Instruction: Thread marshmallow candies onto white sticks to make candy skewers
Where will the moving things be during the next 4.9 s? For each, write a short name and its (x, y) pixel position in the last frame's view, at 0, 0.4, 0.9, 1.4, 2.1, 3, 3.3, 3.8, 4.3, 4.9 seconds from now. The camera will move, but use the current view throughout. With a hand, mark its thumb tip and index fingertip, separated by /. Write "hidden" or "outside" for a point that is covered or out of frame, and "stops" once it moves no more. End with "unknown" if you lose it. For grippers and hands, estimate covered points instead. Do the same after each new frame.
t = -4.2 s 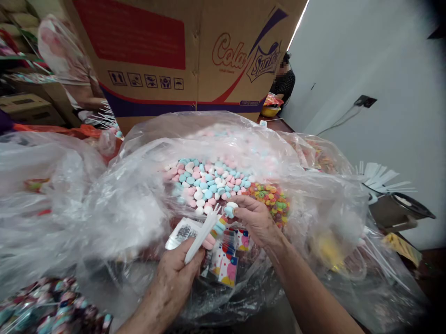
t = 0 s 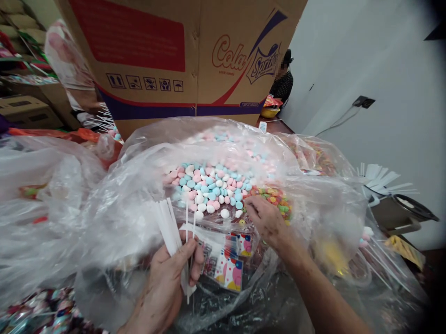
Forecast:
bundle of white sticks: (172, 238) (189, 228) (179, 234) (177, 237) (182, 238) (184, 239) (184, 239) (192, 234) (208, 235) (210, 236)
white candy skewer stick: (194, 238) (213, 226) (206, 227) (205, 230) (210, 229) (212, 230) (212, 230) (215, 232) (223, 230) (222, 232)
white candy skewer stick: (187, 227) (207, 226) (197, 229) (195, 233) (199, 232) (202, 231) (201, 231) (207, 229) hidden hidden
left hand: (200, 236)/(193, 241) (225, 230)/(218, 227) (211, 243)/(206, 250) (204, 243)/(201, 253) (209, 246)/(206, 262) (210, 247)/(206, 262) (209, 248)/(207, 264) (212, 246)/(209, 261) (210, 246)/(206, 268) (212, 248)/(208, 266)
right hand: (249, 205)/(245, 209) (219, 283)/(218, 238) (249, 208)/(247, 213) (238, 212)/(235, 215) (243, 207)/(238, 210) (239, 209)/(236, 211) (237, 212)/(230, 212) (236, 211)/(231, 210) (242, 210)/(239, 205) (238, 218)/(232, 206)

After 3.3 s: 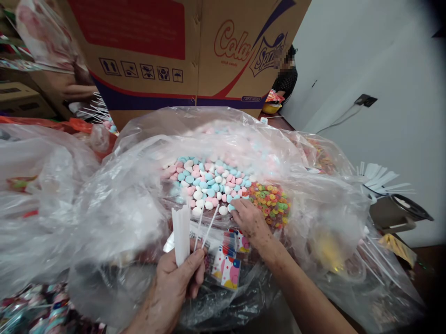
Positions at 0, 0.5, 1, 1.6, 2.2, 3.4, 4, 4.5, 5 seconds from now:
bundle of white sticks: (181, 236) (190, 230) (206, 232) (208, 232) (204, 239) (191, 233) (197, 234) (208, 233) (211, 242)
white candy skewer stick: (210, 226) (213, 229) (221, 227) (220, 229) (217, 231) (211, 229) (216, 229) (221, 230) (223, 240)
blue and white marshmallow: hidden (233, 204) (240, 206) (233, 211) (224, 214) (211, 228) (215, 229) (220, 232) (221, 242)
green gummy ring: hidden hidden hidden hidden hidden hidden hidden (238, 211) (236, 222)
left hand: (207, 245)/(204, 261) (210, 243)/(206, 257) (208, 243)/(203, 264) (210, 244)/(206, 262) (212, 248)/(211, 260) (209, 243)/(202, 257) (210, 246)/(207, 257) (208, 247)/(208, 263) (210, 254)/(211, 266)
right hand: (235, 209)/(228, 208) (234, 207)/(229, 206) (241, 207)/(238, 201) (236, 215)/(231, 202) (225, 232)/(216, 214) (244, 209)/(239, 213) (244, 211)/(241, 216) (238, 212)/(241, 209) (238, 227)/(239, 222)

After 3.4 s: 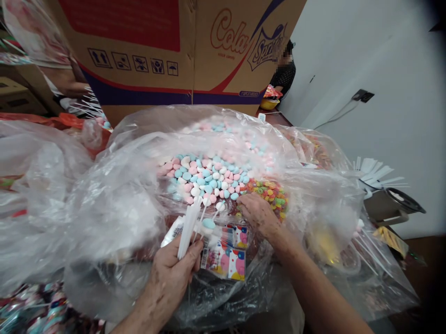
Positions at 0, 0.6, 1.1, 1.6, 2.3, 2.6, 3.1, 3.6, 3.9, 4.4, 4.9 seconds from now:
bundle of white sticks: (188, 229) (195, 230) (206, 229) (209, 238) (204, 238) (203, 237) (200, 232) (201, 236) (200, 235) (206, 239) (211, 238)
white candy skewer stick: (209, 225) (214, 225) (219, 226) (221, 235) (220, 237) (220, 236) (220, 230) (222, 232) (223, 234) (225, 239) (229, 240)
blue and white marshmallow: (208, 225) (213, 225) (218, 228) (219, 238) (218, 238) (218, 237) (218, 231) (219, 234) (220, 235) (223, 240) (226, 242)
green gummy ring: hidden hidden (235, 207) (234, 218) (232, 224) (228, 230) (227, 225) (224, 231) (226, 232) (229, 237) hidden
orange gummy ring: hidden hidden hidden hidden hidden hidden (237, 215) (240, 219) (243, 221) (245, 228) (235, 238)
left hand: (207, 239)/(200, 253) (208, 242)/(205, 253) (206, 243)/(206, 259) (208, 250)/(209, 262) (207, 250)/(206, 263) (206, 251)/(208, 259) (208, 243)/(206, 256) (209, 248)/(207, 259) (211, 247)/(199, 271) (211, 248)/(198, 272) (216, 251)/(210, 270)
right hand: (241, 205)/(237, 209) (242, 206)/(239, 212) (236, 208)/(239, 205) (236, 222)/(237, 217) (235, 226)/(235, 223) (236, 230)/(236, 223) (239, 218)/(235, 212) (239, 224)/(235, 217) (243, 224)/(239, 216) (246, 231)/(245, 228) (235, 240)/(237, 238)

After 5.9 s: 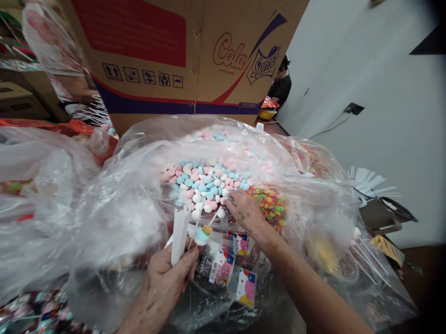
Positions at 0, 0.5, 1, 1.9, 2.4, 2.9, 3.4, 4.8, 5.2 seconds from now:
bundle of white sticks: (179, 237) (181, 235) (186, 236) (188, 236) (188, 238) (197, 239) (209, 236) (197, 228) (187, 233)
white candy skewer stick: (205, 232) (203, 231) (208, 234) (210, 236) (210, 236) (214, 236) (220, 233) (215, 224) (209, 226)
blue and white marshmallow: (201, 237) (200, 235) (204, 238) (206, 240) (206, 239) (210, 239) (218, 237) (211, 229) (205, 232)
orange gummy ring: (207, 229) (207, 228) (211, 231) (213, 232) (213, 231) (216, 233) (222, 231) (216, 224) (210, 226)
pink and blue marshmallow: hidden hidden hidden (232, 212) (231, 212) (237, 207) (238, 210) (220, 216) (214, 218)
left hand: (201, 246)/(194, 262) (199, 247)/(197, 255) (206, 248)/(197, 264) (207, 250)/(199, 264) (209, 248)/(199, 264) (206, 250)/(207, 255) (210, 246)/(209, 260) (211, 240)/(208, 252) (205, 242)/(199, 256)
right hand: (227, 200)/(227, 200) (238, 211)/(233, 212) (236, 212)/(232, 214) (237, 210)/(228, 207) (234, 213)/(230, 216) (233, 210)/(231, 207) (239, 211)/(236, 204) (244, 211)/(236, 197) (248, 211)/(247, 218)

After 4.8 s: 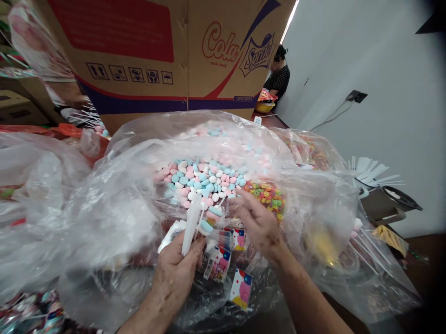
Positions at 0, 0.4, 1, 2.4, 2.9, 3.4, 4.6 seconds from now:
bundle of white sticks: (191, 225) (180, 232) (185, 231) (176, 234) (162, 233) (166, 234) (196, 236)
white candy skewer stick: (209, 221) (203, 224) (206, 226) (203, 224) (192, 222) (194, 224) (211, 225)
blue and white marshmallow: (206, 226) (199, 229) (201, 232) (197, 233) (186, 231) (188, 233) (203, 238)
pink and blue marshmallow: (214, 213) (208, 215) (210, 217) (206, 220) (196, 216) (198, 218) hidden
left hand: (205, 238)/(203, 250) (199, 240)/(193, 253) (201, 242)/(196, 253) (198, 242)/(195, 254) (189, 240)/(186, 246) (191, 242)/(186, 249) (198, 243)/(205, 243)
right hand: (238, 207)/(230, 193) (245, 206)/(244, 213) (239, 204)/(233, 206) (235, 195)/(234, 200) (229, 205)/(225, 207) (221, 212)/(214, 212) (221, 213)/(222, 209)

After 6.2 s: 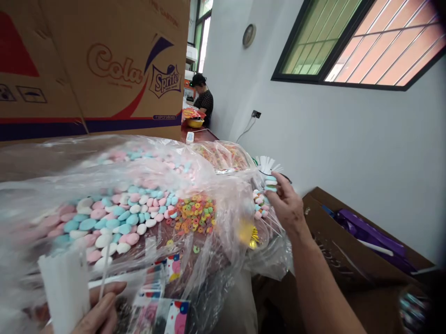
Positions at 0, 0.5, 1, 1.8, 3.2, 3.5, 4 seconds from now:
bundle of white sticks: hidden hidden (29, 313) (97, 322) outside (23, 315) (48, 287)
white candy skewer stick: (270, 185) (260, 200) hidden hidden hidden hidden hidden
white candy skewer stick: hidden hidden (62, 275) (136, 282) (70, 298) (88, 275) (100, 264)
right hand: (265, 194)/(268, 176) (255, 210)/(250, 207) unknown

